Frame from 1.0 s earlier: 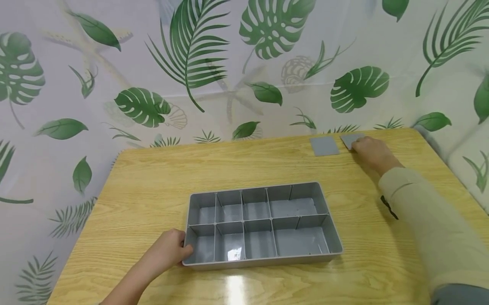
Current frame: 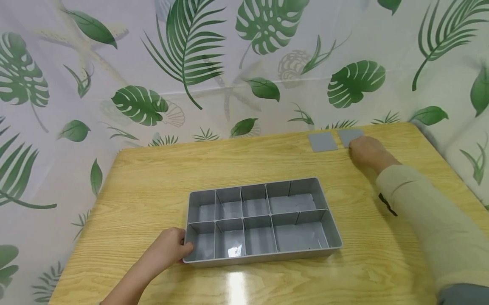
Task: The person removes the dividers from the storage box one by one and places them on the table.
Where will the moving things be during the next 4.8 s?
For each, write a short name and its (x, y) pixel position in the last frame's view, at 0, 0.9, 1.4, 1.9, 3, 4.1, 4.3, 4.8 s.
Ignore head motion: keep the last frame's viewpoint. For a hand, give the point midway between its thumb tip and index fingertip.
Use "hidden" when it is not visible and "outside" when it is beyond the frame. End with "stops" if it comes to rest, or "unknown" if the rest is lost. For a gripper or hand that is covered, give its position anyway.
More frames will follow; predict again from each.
right hand: (353, 152) (340, 150) (327, 149) (306, 160) (274, 195) stops

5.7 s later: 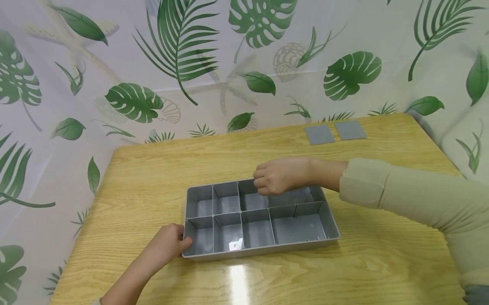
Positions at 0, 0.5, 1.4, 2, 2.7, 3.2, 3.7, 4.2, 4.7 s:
gray square plastic divider: (267, 195) (267, 188) (285, 157) (307, 150) (324, 150) (326, 154) (325, 155) (326, 156) (326, 159)
right hand: (270, 183) (271, 174) (297, 145) (320, 144) (334, 149) (335, 153) (337, 159) (337, 163) (337, 168)

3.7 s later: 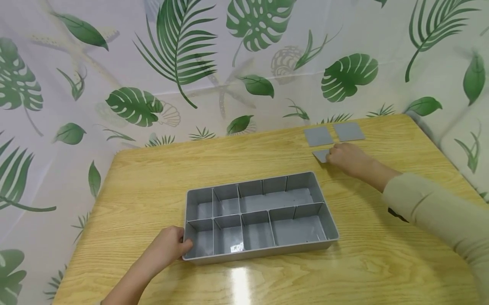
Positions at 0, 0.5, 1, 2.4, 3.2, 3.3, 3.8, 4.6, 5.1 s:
right hand: (336, 160) (336, 164) (336, 169) (313, 165) (288, 197) (286, 199) (278, 213) (272, 218) (275, 220)

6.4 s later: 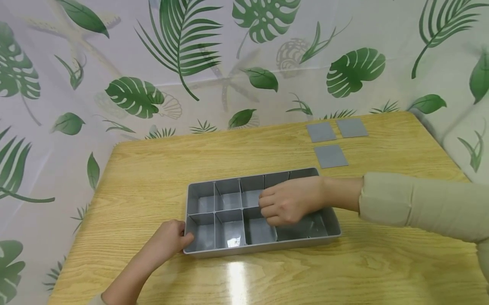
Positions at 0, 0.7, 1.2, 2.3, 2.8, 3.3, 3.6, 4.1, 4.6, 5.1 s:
gray square plastic divider: (273, 225) (274, 216) (282, 194) (340, 144) (360, 143) (363, 147) (362, 151) stops
right hand: (278, 210) (283, 198) (295, 176) (353, 140) (367, 142) (373, 147) (372, 151) (371, 157) (372, 160) (371, 163)

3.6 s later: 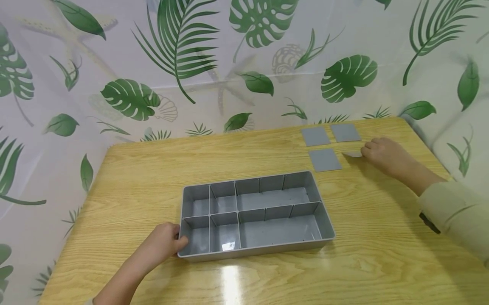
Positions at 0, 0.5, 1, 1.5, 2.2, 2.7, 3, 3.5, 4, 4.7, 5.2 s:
right hand: (365, 155) (364, 161) (365, 164) (364, 166) (360, 159) (339, 155) (325, 155) (297, 163) (272, 172) (247, 185) (244, 188)

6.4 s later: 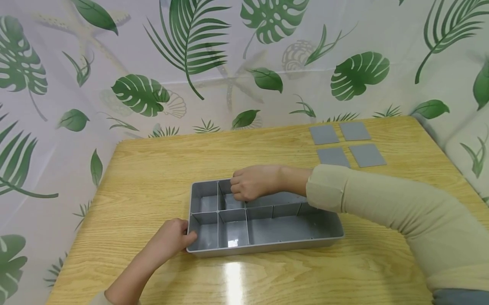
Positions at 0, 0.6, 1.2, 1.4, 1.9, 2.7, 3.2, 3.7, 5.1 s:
gray square plastic divider: (244, 199) (244, 196) (244, 194) (243, 192) (242, 179) (266, 180) (300, 168) (330, 162) (346, 180)
right hand: (250, 188) (250, 184) (250, 182) (249, 179) (254, 164) (284, 163) (316, 160) (348, 156) (358, 177)

